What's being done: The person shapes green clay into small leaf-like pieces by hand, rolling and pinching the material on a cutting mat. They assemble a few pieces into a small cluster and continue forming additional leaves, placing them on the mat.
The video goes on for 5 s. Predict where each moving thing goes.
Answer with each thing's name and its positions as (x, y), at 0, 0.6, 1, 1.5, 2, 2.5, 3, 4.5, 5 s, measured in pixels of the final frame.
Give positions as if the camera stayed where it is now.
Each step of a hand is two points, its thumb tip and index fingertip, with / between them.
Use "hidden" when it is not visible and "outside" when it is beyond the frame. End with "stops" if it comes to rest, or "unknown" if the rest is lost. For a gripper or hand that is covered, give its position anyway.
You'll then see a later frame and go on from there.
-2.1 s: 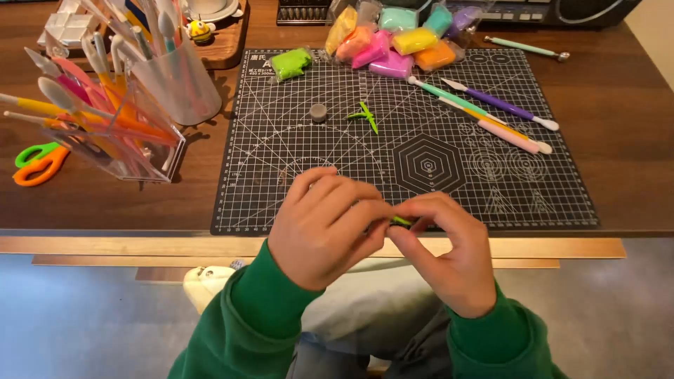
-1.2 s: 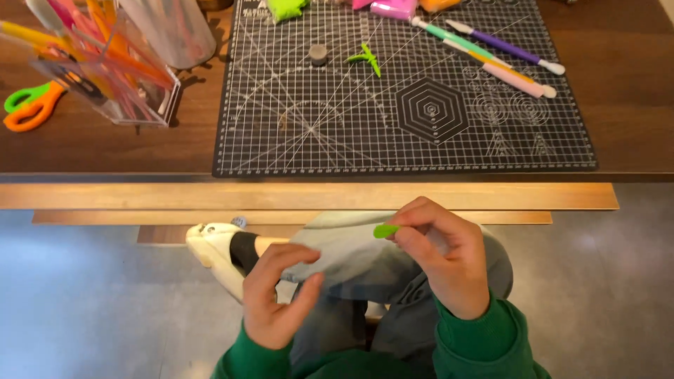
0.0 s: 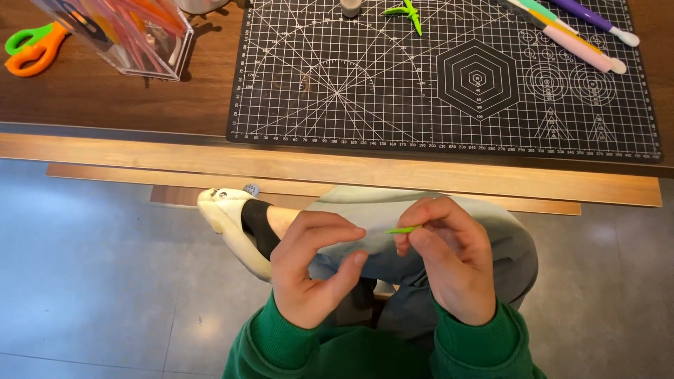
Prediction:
green clay leaf: (402, 230) (394, 240) (372, 248) (370, 267) (391, 268) (383, 243) (372, 254) (390, 244) (426, 242)
left hand: (362, 251)/(359, 233) (349, 246)/(348, 234) (373, 259)/(366, 225) (371, 266)/(375, 248) (369, 272)/(359, 241) (348, 256)/(337, 238) (361, 264)/(356, 231) (405, 255)/(392, 249) (429, 261)/(420, 232)
right hand: (418, 231)/(406, 227) (413, 228)/(398, 231) (392, 238)/(382, 238) (390, 258)/(383, 256) (403, 252)/(394, 256) (400, 234)/(392, 232) (385, 250)/(380, 248) (444, 271)/(436, 224) (431, 234)/(430, 236)

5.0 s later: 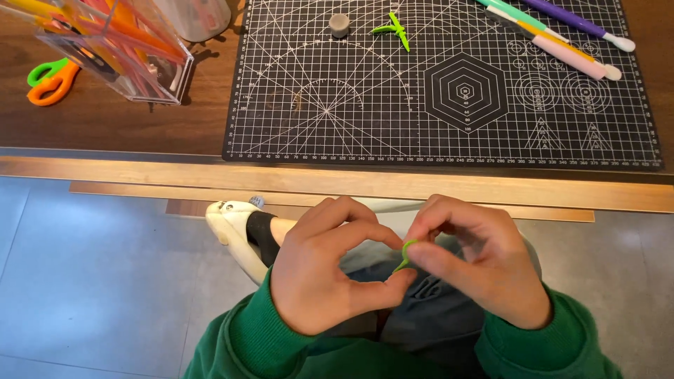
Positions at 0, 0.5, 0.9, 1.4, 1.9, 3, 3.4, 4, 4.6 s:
green clay leaf: (406, 255) (410, 248) (418, 231) outside outside outside outside outside outside
green clay stem with leaf: (399, 29) (399, 29) (399, 29) (399, 29) (397, 37) outside outside outside outside
left hand: (410, 273)/(399, 245) (398, 268)/(398, 254) (397, 251)/(400, 236) (393, 33)/outside (389, 33)/(382, 32) outside outside outside outside
right hand: (410, 246)/(412, 248) (412, 235)/(411, 256) (413, 247)/(402, 235) outside (424, 2)/(431, 9) outside/(435, 3) outside/(428, 4) outside outside

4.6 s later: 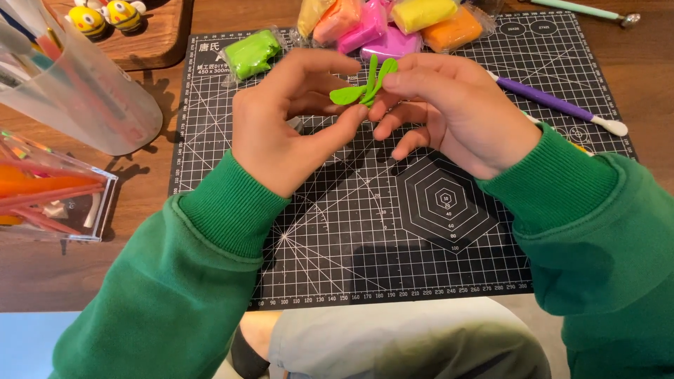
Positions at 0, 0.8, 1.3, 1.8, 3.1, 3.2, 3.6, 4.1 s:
green clay leaf: (385, 74) (385, 71) (383, 73) (373, 68) (371, 65) (374, 65) (365, 68) (366, 67)
left hand: (364, 109)/(353, 69) (353, 102)/(349, 60) (358, 103)/(352, 64) (356, 97)/(346, 62) (345, 95)/(347, 74) (349, 99)/(349, 75) stops

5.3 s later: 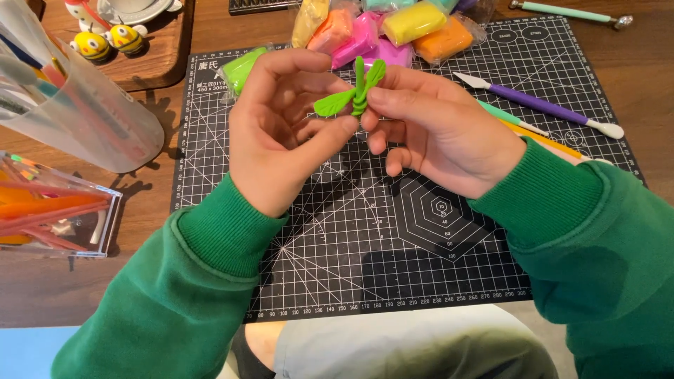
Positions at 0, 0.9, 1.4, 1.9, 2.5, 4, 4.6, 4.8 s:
green clay leaf: (375, 74) (367, 94) (364, 103) (371, 130) (379, 119) (371, 108) (352, 130) (352, 130)
green clay stem with leaf: (359, 99) (350, 101) (347, 103) (357, 123) (364, 123) (375, 118) (350, 147) (350, 147)
left hand: (354, 122)/(325, 68) (349, 117)/(325, 75) (341, 116)/(325, 77) (351, 132)/(357, 83) (280, 98)/(267, 33) (273, 112)/(270, 102) (311, 146)/(313, 130) (308, 137)/(312, 126)
right hand: (370, 100)/(361, 98) (372, 98)/(371, 97) (385, 75)/(364, 89) (367, 107)/(364, 100) (365, 97)/(361, 109) (387, 128)/(403, 127) (371, 133)/(377, 145) (388, 103)/(393, 115)

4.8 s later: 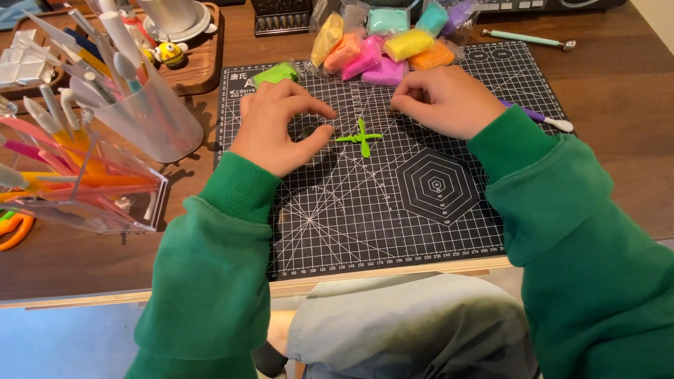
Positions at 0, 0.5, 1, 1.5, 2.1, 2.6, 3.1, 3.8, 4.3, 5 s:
packet of green clay: (275, 75) (275, 75) (275, 75) (275, 75) (275, 75) (275, 75) (281, 84) (356, 85) (368, 95) (376, 107)
small gray round cap: (311, 132) (315, 127) (324, 126) (323, 119) (323, 110) (329, 112) stops
left hand: (331, 126)/(332, 119) (320, 138)/(327, 116) (324, 136)/(336, 113) (334, 131)/(332, 97) (329, 120)/(333, 90) (288, 97)/(278, 56) (279, 100)/(268, 76) (375, 117)/(351, 52) (367, 103)/(350, 82) (370, 105)/(366, 58)
right hand: (391, 102)/(394, 113) (447, 85)/(447, 86) (438, 100)/(435, 93) (430, 101)/(427, 96) (423, 105)/(421, 102) (428, 102)/(425, 97) (425, 105)/(422, 102) (379, 88)/(380, 77) (377, 96)/(380, 74) (389, 100)/(390, 102)

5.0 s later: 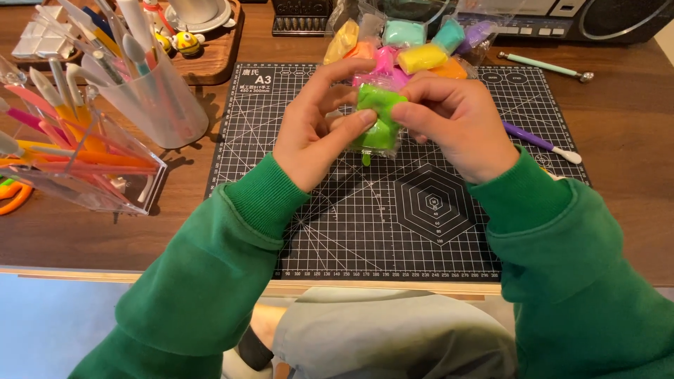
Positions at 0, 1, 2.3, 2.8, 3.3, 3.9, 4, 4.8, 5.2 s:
packet of green clay: (378, 117) (372, 127) (252, 90) (268, 107) (282, 121) (260, 123) stops
small lump of green clay: hidden (398, 107) (467, 57) (454, 105) (443, 144) (447, 137) (448, 144) (393, 216) (395, 221)
left hand: (373, 114)/(373, 66) (369, 124)/(374, 82) (253, 75)/(255, 52) (280, 106)/(301, 107) (300, 112)/(304, 83) (315, 247)/(314, 216) (319, 257)/(320, 227) (387, 228)/(395, 207) (387, 232)/(394, 214)
right hand: (393, 111)/(394, 114) (381, 123)/(392, 112) (451, 61)/(440, 44) (444, 68)/(449, 123) (457, 145)/(432, 152) (442, 143)/(447, 128) (437, 152)/(447, 136) (396, 217)/(386, 211) (395, 225)/(399, 212)

